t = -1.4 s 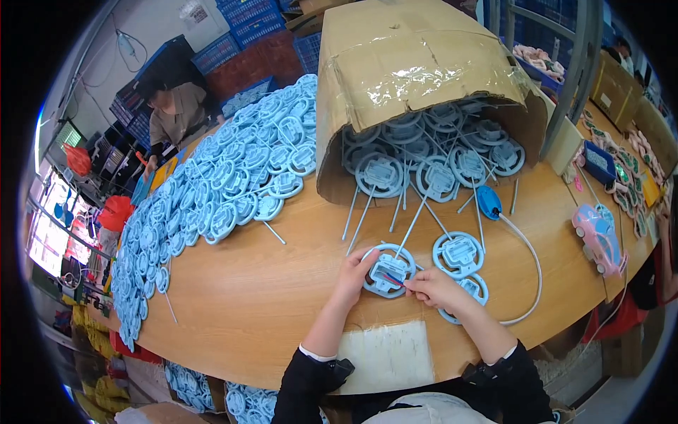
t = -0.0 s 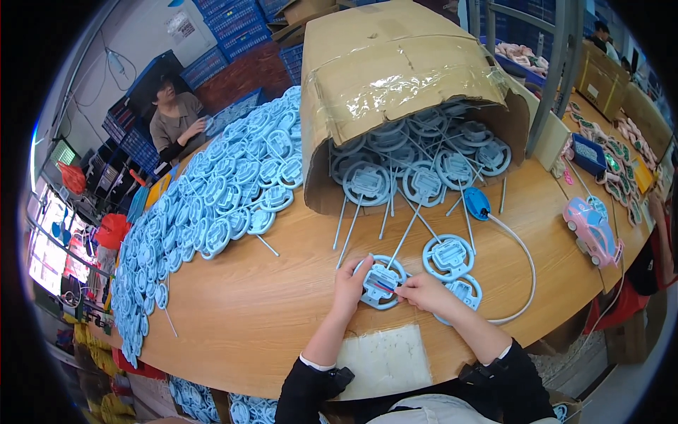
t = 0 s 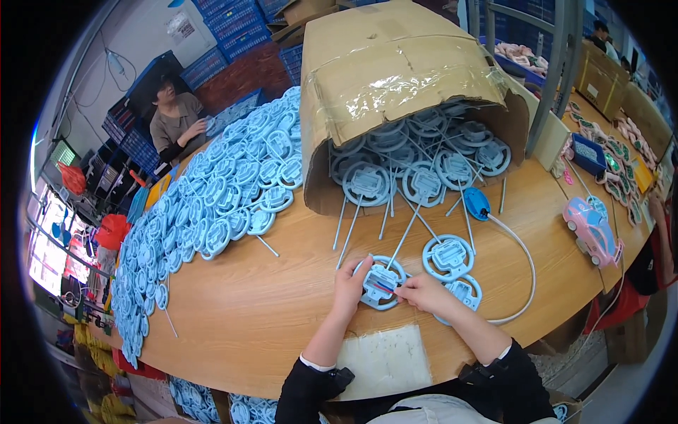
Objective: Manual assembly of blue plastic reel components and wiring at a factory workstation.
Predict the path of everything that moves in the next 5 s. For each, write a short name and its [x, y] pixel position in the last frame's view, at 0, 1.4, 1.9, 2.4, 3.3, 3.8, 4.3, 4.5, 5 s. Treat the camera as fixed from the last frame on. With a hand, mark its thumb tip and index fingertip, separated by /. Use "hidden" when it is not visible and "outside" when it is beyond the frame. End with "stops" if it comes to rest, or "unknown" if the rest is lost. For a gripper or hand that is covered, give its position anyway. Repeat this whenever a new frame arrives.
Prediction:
light blue plastic wheel with antenna: [380, 282] [365, 282] [366, 282] [360, 280] [367, 281] [372, 286] [380, 283] [378, 280] hidden
test cable with red and blue leads: [395, 293] [382, 290] [379, 292] [378, 291] [380, 292] [380, 295] [392, 295] [390, 292] hidden
left hand: [369, 259]/[373, 261] [357, 268]/[359, 263] [359, 266]/[361, 260] [349, 263]/[350, 258] [356, 265]/[359, 261] [370, 308]/[369, 268] [375, 306]/[376, 263] [374, 302]/[374, 263] unknown
right hand: [396, 291]/[402, 301] [381, 291]/[388, 303] [381, 290]/[388, 303] [380, 290]/[386, 302] [379, 289]/[386, 302] [382, 293]/[390, 305] [392, 295]/[396, 304] [393, 291]/[397, 301] [384, 280]/[384, 286]

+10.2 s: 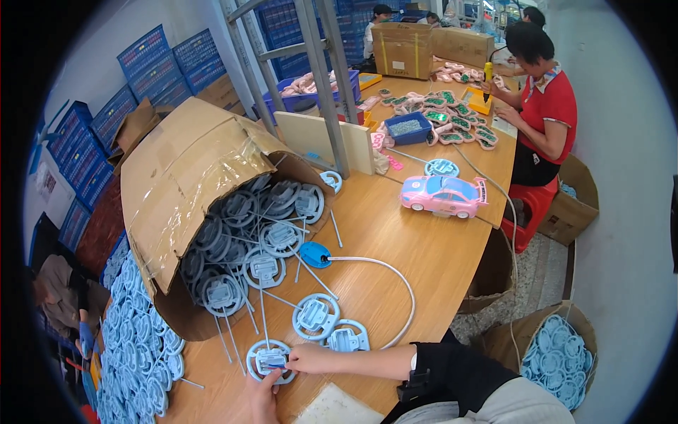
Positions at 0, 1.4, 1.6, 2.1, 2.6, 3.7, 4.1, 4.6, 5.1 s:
light blue plastic wheel with antenna: [271, 361] [271, 360] [270, 360] [267, 364] outside hidden hidden hidden hidden
test cable with red and blue leads: [285, 367] [286, 366] [284, 365] [297, 366] [303, 360] [284, 368] [285, 369] [294, 381] [291, 379]
left hand: [279, 372]/[265, 356] [281, 372]/[267, 356] [278, 370]/[264, 354] [269, 373]/[258, 360] outside [279, 375]/[273, 363] [283, 371]/[277, 363] [288, 382]/[279, 380] [289, 381]/[283, 379]
right hand: [287, 367]/[297, 370] [286, 366]/[297, 370] [284, 366]/[296, 369] [295, 377]/[304, 372] [300, 375]/[316, 366] [290, 373]/[280, 368] [287, 372]/[283, 367] [285, 374]/[299, 390] [285, 372]/[301, 384]

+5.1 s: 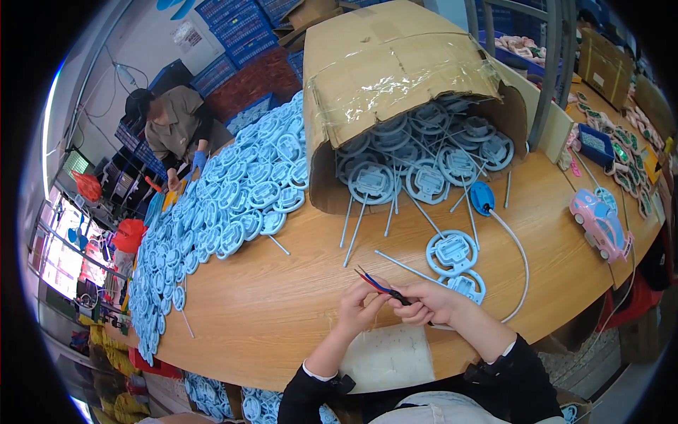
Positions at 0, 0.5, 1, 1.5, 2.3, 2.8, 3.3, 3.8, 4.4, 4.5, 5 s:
light blue plastic wheel with antenna: [372, 182] [372, 182] [372, 182] [372, 182] [370, 187] [391, 232] [366, 293] [366, 310] [364, 271] [376, 262] [380, 264]
test cable with red and blue leads: [394, 295] [395, 297] [385, 291] [388, 292] [407, 267] [430, 252] [414, 272] [417, 277] [393, 289] [396, 287] [402, 285]
left hand: [388, 295]/[385, 290] [385, 297]/[385, 291] [377, 287]/[373, 281] [369, 285]/[367, 278] [378, 191]/[352, 178] [389, 243]/[385, 205] [372, 297]/[351, 275] [370, 311]/[360, 297] [358, 255]/[360, 252] [363, 248]/[366, 245] [365, 250]/[369, 246]
right hand: [396, 285]/[403, 305] [394, 286]/[400, 305] [386, 279]/[388, 300] [385, 276]/[380, 284] [410, 255]/[407, 262] [432, 243]/[431, 252] [412, 260]/[417, 270] [410, 261]/[417, 272] [392, 281]/[401, 291] [395, 280]/[402, 290] [400, 275]/[406, 288]

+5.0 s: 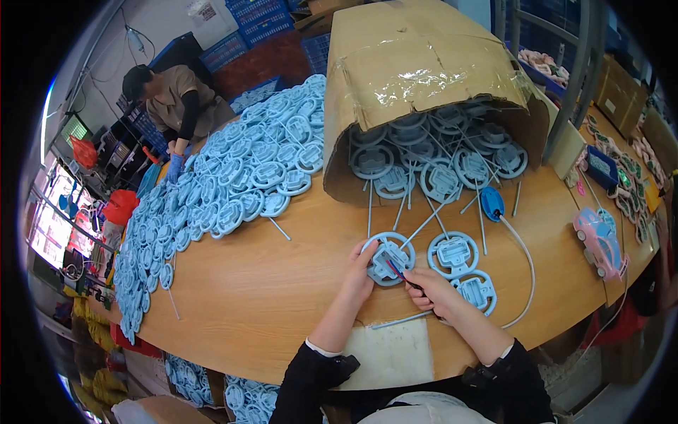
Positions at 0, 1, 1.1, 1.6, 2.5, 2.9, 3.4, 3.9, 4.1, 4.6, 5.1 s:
test cable with red and blue leads: [408, 282] [407, 284] [407, 283] [409, 284] [408, 283] [407, 283] [395, 280] [393, 278] [393, 279] [394, 276] [404, 279]
right hand: [408, 271]/[412, 285] [406, 273]/[412, 289] [406, 273]/[412, 290] [406, 273]/[412, 289] [406, 273]/[411, 288] [404, 272]/[408, 286] [391, 271]/[396, 287] [389, 269]/[394, 284] [390, 269]/[395, 284] [394, 265]/[399, 282] [403, 268]/[406, 284]

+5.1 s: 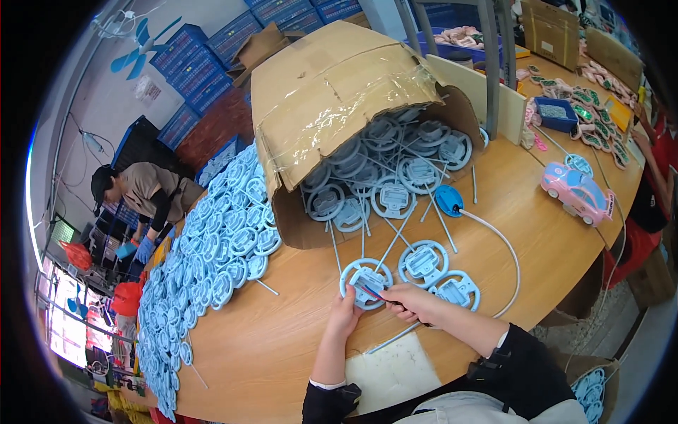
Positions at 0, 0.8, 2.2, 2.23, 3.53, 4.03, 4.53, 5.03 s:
light blue plastic wheel with antenna: [367, 283] [363, 279] [363, 276] [363, 276] [234, 323] [224, 282] hidden hidden
light blue plastic wheel with antenna: [424, 263] [424, 263] [424, 263] [424, 263] [424, 263] [424, 263] [424, 263] [405, 283]
test cable with red and blue leads: [387, 300] [382, 297] [382, 293] [381, 294] [394, 305] [399, 306] [399, 283] [409, 267]
left hand: [349, 284]/[362, 279] [343, 282]/[355, 275] [342, 282]/[356, 277] [342, 282]/[356, 277] [222, 332]/[227, 320] [226, 271]/[226, 271] [392, 270]/[382, 256] [412, 292]/[413, 266]
right hand: [383, 290]/[391, 304] [376, 289]/[385, 302] [377, 285]/[384, 299] [376, 286]/[383, 299] [392, 299]/[403, 306] [395, 299]/[405, 306] [397, 274]/[406, 287] [410, 252]/[414, 269]

